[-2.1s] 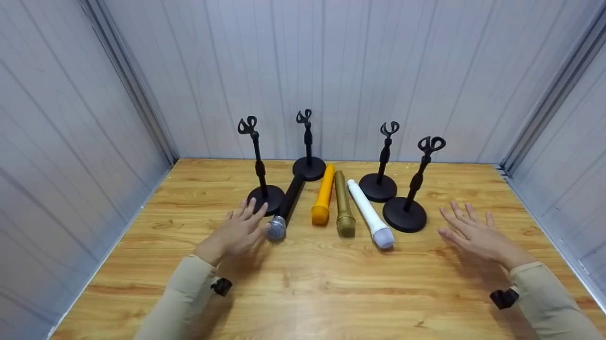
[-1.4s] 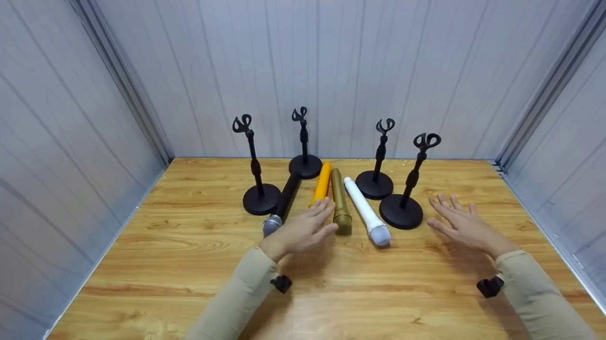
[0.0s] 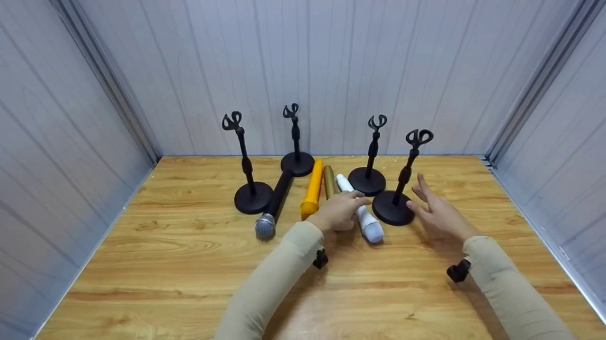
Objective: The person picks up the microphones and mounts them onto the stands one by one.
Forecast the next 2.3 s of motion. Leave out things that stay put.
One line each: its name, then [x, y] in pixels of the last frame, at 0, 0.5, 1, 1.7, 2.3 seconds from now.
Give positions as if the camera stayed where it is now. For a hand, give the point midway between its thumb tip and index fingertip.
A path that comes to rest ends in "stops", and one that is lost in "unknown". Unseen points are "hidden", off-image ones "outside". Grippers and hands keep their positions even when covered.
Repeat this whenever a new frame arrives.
left hand: [359, 207] [362, 211] [362, 214] [361, 227] [371, 216]
right hand: [411, 187] [391, 199] [390, 204] [390, 205] [387, 214]

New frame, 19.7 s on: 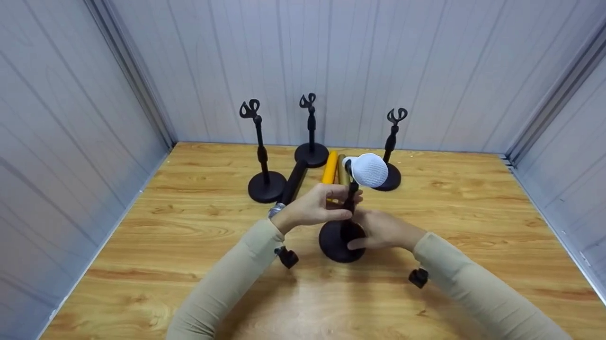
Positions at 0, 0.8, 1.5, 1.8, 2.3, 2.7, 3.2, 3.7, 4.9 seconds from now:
white microphone: [363, 169] [363, 169] [363, 169] [363, 169] [362, 169] [363, 165] [367, 145] [371, 141] [366, 138]
left hand: [352, 205] [353, 209] [350, 207] [351, 206] [353, 202] [354, 198] [356, 184] [358, 180] [358, 174]
right hand: [342, 230] [346, 239] [346, 240] [347, 239] [346, 239] [346, 240] [347, 241] [347, 242] [347, 237]

